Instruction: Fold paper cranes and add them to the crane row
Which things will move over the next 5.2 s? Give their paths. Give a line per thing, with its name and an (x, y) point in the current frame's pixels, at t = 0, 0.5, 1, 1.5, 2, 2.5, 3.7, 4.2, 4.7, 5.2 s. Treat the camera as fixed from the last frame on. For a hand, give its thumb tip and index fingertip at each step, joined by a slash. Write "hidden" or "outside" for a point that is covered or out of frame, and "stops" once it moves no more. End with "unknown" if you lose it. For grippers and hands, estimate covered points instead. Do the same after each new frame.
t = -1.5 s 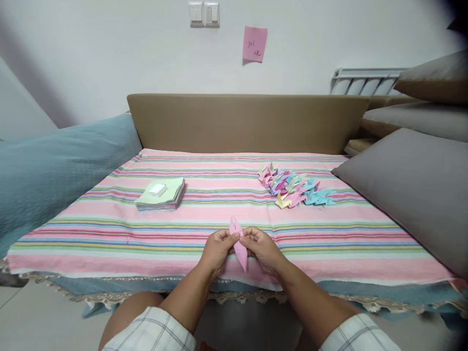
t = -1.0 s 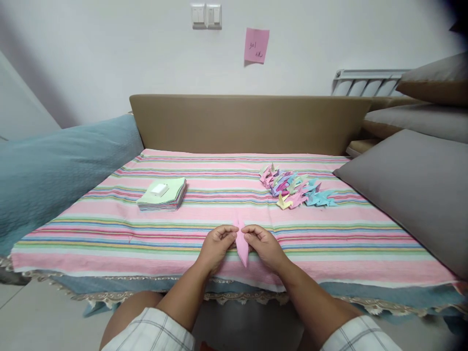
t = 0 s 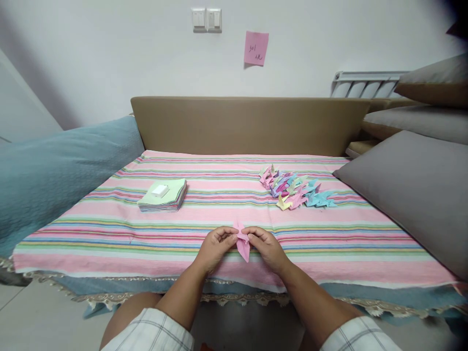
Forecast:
pink paper crane: (242, 242) (242, 243) (241, 244) (241, 246) (244, 273) outside (239, 236) stops
left hand: (239, 237)/(239, 233) (239, 234)/(238, 238) (241, 236)/(237, 242) (241, 236)/(235, 243) (240, 258)/(236, 262) (258, 350)/outside (235, 224)/(231, 226) (239, 224)/(231, 223) (243, 228)/(233, 226) (241, 228)/(236, 228)
right hand: (247, 235)/(242, 234) (245, 237)/(242, 237) (243, 235)/(243, 240) (242, 236)/(247, 243) (247, 257)/(251, 267) outside (242, 224)/(246, 217) (242, 226)/(241, 229) stops

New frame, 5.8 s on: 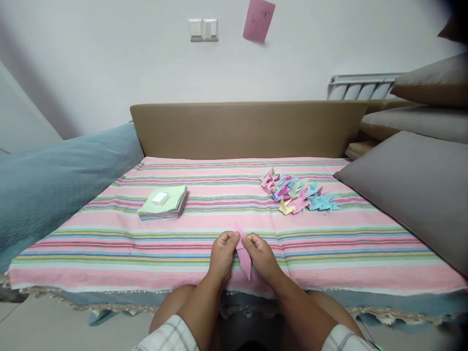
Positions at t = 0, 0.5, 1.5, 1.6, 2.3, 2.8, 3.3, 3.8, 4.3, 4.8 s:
left hand: (238, 234)/(236, 243) (243, 240)/(241, 233) (246, 245)/(242, 234) (245, 245)/(243, 237) (247, 247)/(244, 244) (248, 246)/(243, 248) (246, 241)/(241, 245) (243, 242)/(239, 240) stops
right hand: (243, 238)/(246, 249) (248, 234)/(250, 246) (251, 234)/(249, 243) (252, 234)/(250, 243) (250, 235)/(251, 245) (249, 235)/(250, 245) (249, 235)/(250, 244) (250, 234)/(249, 244) (247, 235)/(249, 244) (246, 236)/(247, 243)

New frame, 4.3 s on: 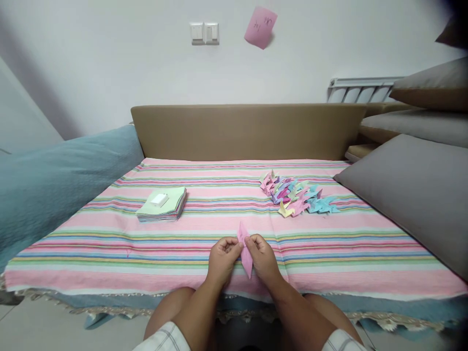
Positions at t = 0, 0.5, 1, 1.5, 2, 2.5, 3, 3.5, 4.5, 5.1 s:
pink paper crane: (245, 250) (243, 249) (243, 242) (241, 250) (239, 253) (240, 239) (242, 240) (241, 239) (234, 243) (240, 239)
left hand: (243, 243)/(238, 243) (241, 244)/(235, 242) (242, 244)/(241, 241) (236, 239)/(232, 236) (234, 241)/(235, 239) (244, 251)/(240, 246) (241, 246)/(239, 246) (242, 244)/(236, 244) (236, 238)/(236, 246) (243, 247)/(243, 243)
right hand: (246, 238)/(248, 247) (245, 238)/(246, 246) (243, 244)/(244, 247) (248, 246)/(241, 243) (244, 252)/(240, 246) (246, 249)/(243, 244) (246, 243)/(245, 248) (244, 242)/(246, 246) (246, 242)/(244, 243) (242, 243)/(246, 254)

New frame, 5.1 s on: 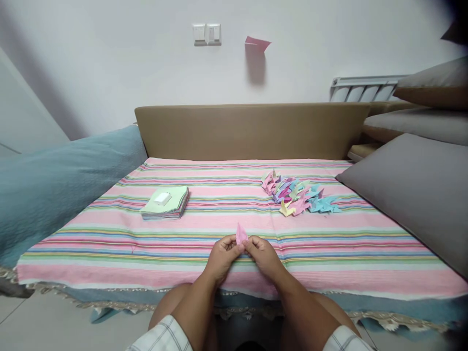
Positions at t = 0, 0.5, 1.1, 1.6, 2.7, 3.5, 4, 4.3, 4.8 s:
right hand: (243, 241)/(247, 252) (246, 239)/(245, 243) (247, 240)/(245, 239) (247, 244)/(245, 244) (249, 238)/(246, 242) (245, 244)/(241, 241) stops

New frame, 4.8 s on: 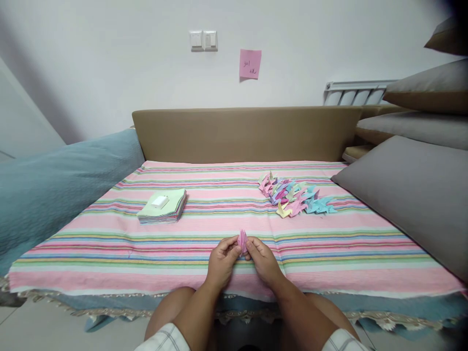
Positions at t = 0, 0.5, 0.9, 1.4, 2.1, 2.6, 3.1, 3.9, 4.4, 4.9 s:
left hand: (241, 246)/(239, 236) (240, 245)/(240, 238) (238, 243)/(238, 240) (240, 246)/(236, 241) (239, 247)/(239, 245) (240, 246)/(237, 246) (240, 248)/(237, 245) (237, 243)/(234, 245) (236, 243)/(233, 244) (235, 242)/(231, 240)
right hand: (247, 241)/(239, 244) (246, 241)/(240, 242) (242, 247)/(240, 240) (242, 247)/(243, 243) (242, 247)/(246, 244) (241, 248)/(245, 246) (241, 248)/(244, 246) (238, 252)/(242, 251) stops

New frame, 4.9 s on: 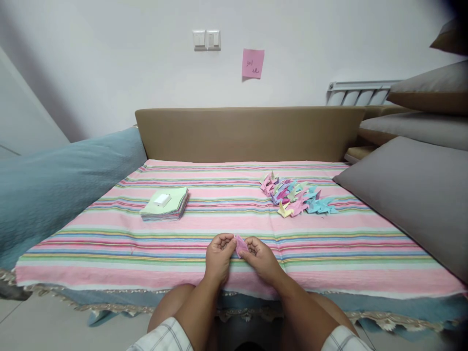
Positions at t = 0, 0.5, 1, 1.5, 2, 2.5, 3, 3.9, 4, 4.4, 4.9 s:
left hand: (237, 240)/(232, 238) (236, 240)/(234, 242) (235, 240)/(232, 241) (236, 238)/(228, 237) (244, 247)/(242, 243) (238, 244)/(240, 237) (239, 248)/(243, 244) (242, 255)/(244, 256) (243, 256)/(244, 255) (244, 257)/(242, 251) (240, 250)/(240, 251)
right hand: (239, 251)/(242, 249) (239, 250)/(243, 251) (238, 251)/(242, 252) (240, 251)/(243, 249) (243, 247)/(245, 244) (250, 243)/(250, 232) (249, 247)/(244, 246) (250, 253)/(244, 252) (248, 254)/(244, 253) (247, 249)/(245, 254) (245, 250)/(243, 252)

